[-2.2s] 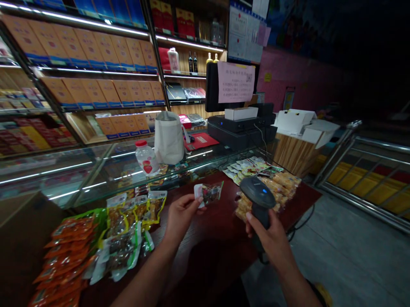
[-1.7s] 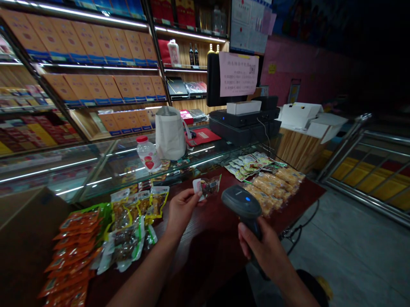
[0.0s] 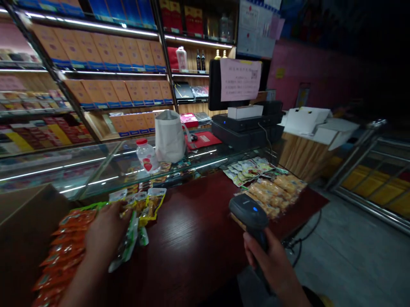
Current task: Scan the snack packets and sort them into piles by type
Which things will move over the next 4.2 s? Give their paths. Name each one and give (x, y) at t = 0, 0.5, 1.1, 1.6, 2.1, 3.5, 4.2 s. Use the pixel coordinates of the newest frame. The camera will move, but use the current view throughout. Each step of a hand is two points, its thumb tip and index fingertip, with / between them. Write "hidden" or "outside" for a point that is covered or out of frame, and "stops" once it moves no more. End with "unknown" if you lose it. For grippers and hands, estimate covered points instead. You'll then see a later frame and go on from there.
dark gray barcode scanner: (249, 214) (301, 207) (299, 208) (285, 206) (275, 207) (228, 218) (229, 223)
green-and-white packet of dark snack: hidden hidden hidden hidden (211, 204) (196, 202) (198, 202)
left hand: (134, 209)/(130, 208) (238, 186)/(241, 184) (237, 194)/(238, 192) (234, 201)/(239, 197) (201, 204)/(205, 199) (195, 208)/(191, 209) (194, 209)/(193, 209)
right hand: (244, 232)/(248, 244) (291, 222)/(289, 236) (289, 221)/(288, 234) (276, 218)/(278, 232) (266, 220)/(270, 234) (224, 233)/(227, 242) (225, 238)/(228, 237)

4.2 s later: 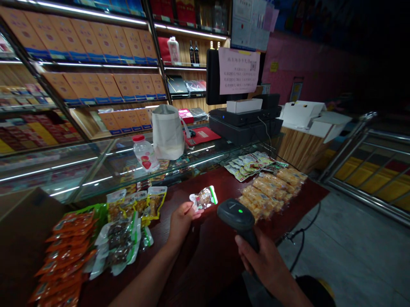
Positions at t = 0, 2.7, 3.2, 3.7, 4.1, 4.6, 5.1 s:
dark gray barcode scanner: (236, 217) (324, 203) (301, 184) (233, 172) (239, 173) (233, 180) (222, 193)
green-and-white packet of dark snack: (204, 199) hidden hidden (105, 225) stops
green-and-white packet of dark snack: hidden hidden (244, 150) (218, 196) (217, 195) (198, 185) (192, 185)
left hand: (198, 206)/(196, 206) (265, 162)/(264, 161) (243, 155)/(241, 157) (204, 201)/(210, 200) (202, 196)/(209, 192) (194, 192)/(192, 195) (188, 191)/(188, 193)
right hand: (235, 233)/(236, 232) (319, 213)/(311, 226) (298, 195)/(291, 208) (230, 186)/(232, 186) (226, 191)/(233, 187) (229, 195)/(231, 199) (221, 208)/(223, 211)

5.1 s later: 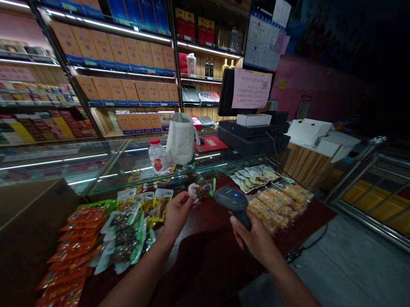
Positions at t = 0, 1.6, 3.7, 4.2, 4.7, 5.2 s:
dark gray barcode scanner: (232, 201) (256, 222) hidden (262, 199) (269, 201) (247, 206)
green-and-white packet of dark snack: (202, 190) (118, 223) hidden (116, 225) stops
green-and-white packet of dark snack: hidden hidden (253, 170) (242, 223) (237, 215) (213, 191)
left hand: (199, 195)/(197, 197) (112, 219)/(113, 218) (243, 169)/(243, 167) (234, 209)/(237, 209) (232, 223)/(233, 220) (205, 199)/(205, 199)
right hand: (231, 216)/(231, 219) (256, 239)/(251, 241) unknown

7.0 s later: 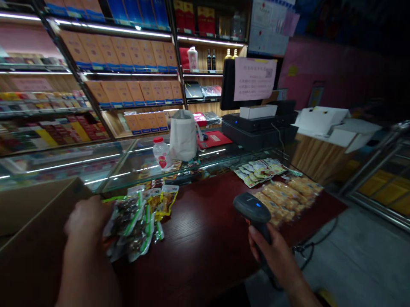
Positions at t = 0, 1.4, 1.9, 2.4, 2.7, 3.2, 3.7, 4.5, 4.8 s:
dark gray barcode scanner: (252, 211) (366, 214) (379, 217) (393, 220) (366, 217) (283, 188) (255, 179) (232, 195) (231, 197)
green-and-white packet of dark snack: hidden hidden hidden (282, 164) (274, 162) (254, 198) (228, 194) (202, 180) (202, 180)
right hand: (249, 226)/(251, 236) (355, 222)/(339, 232) unknown

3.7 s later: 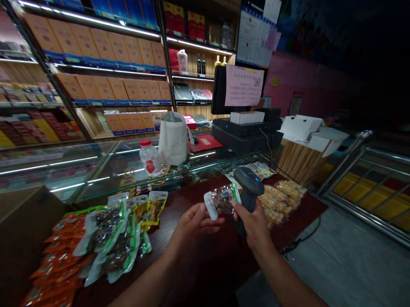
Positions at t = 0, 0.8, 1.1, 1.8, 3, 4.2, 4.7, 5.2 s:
dark gray barcode scanner: (249, 184) (227, 202) (226, 204) (235, 210) (247, 213) (330, 213) (313, 212) (272, 207)
green-and-white packet of dark snack: (222, 200) (195, 187) (195, 187) (172, 185) (107, 216) stops
green-and-white packet of dark snack: hidden hidden hidden hidden hidden hidden (229, 205) (215, 217)
left hand: (210, 205)/(216, 207) (188, 195)/(187, 194) (188, 195)/(187, 194) (164, 191)/(161, 192) unknown
right hand: (231, 198)/(238, 198) (226, 217)/(224, 229) (226, 219)/(225, 233) (233, 225)/(234, 240) (245, 228)/(242, 238) (325, 222)/(305, 232) (308, 225)/(293, 227) (269, 220)/(262, 229)

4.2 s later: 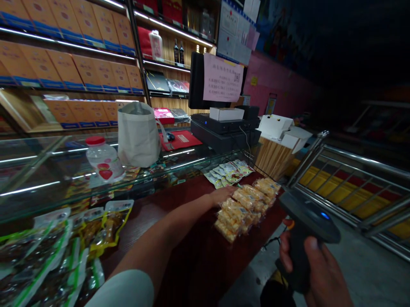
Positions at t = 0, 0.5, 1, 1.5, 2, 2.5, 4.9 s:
dark gray barcode scanner: (308, 222) (292, 222) (251, 218) (222, 213) (228, 214) (212, 233) (295, 230)
green-and-white packet of dark snack: hidden (205, 216) (189, 233) (191, 254) (169, 232) (161, 224) outside
left hand: (235, 208)/(241, 205) (203, 227)/(207, 224) (185, 239)/(182, 229) (186, 251)/(185, 248) (166, 234)/(165, 234) (157, 229)/(157, 225) unknown
right hand: (305, 234)/(284, 243) (289, 238)/(272, 239) (249, 236)/(241, 244) (208, 234)/(214, 228) (215, 232)/(217, 235) (215, 254)/(208, 270) (304, 250)/(282, 249)

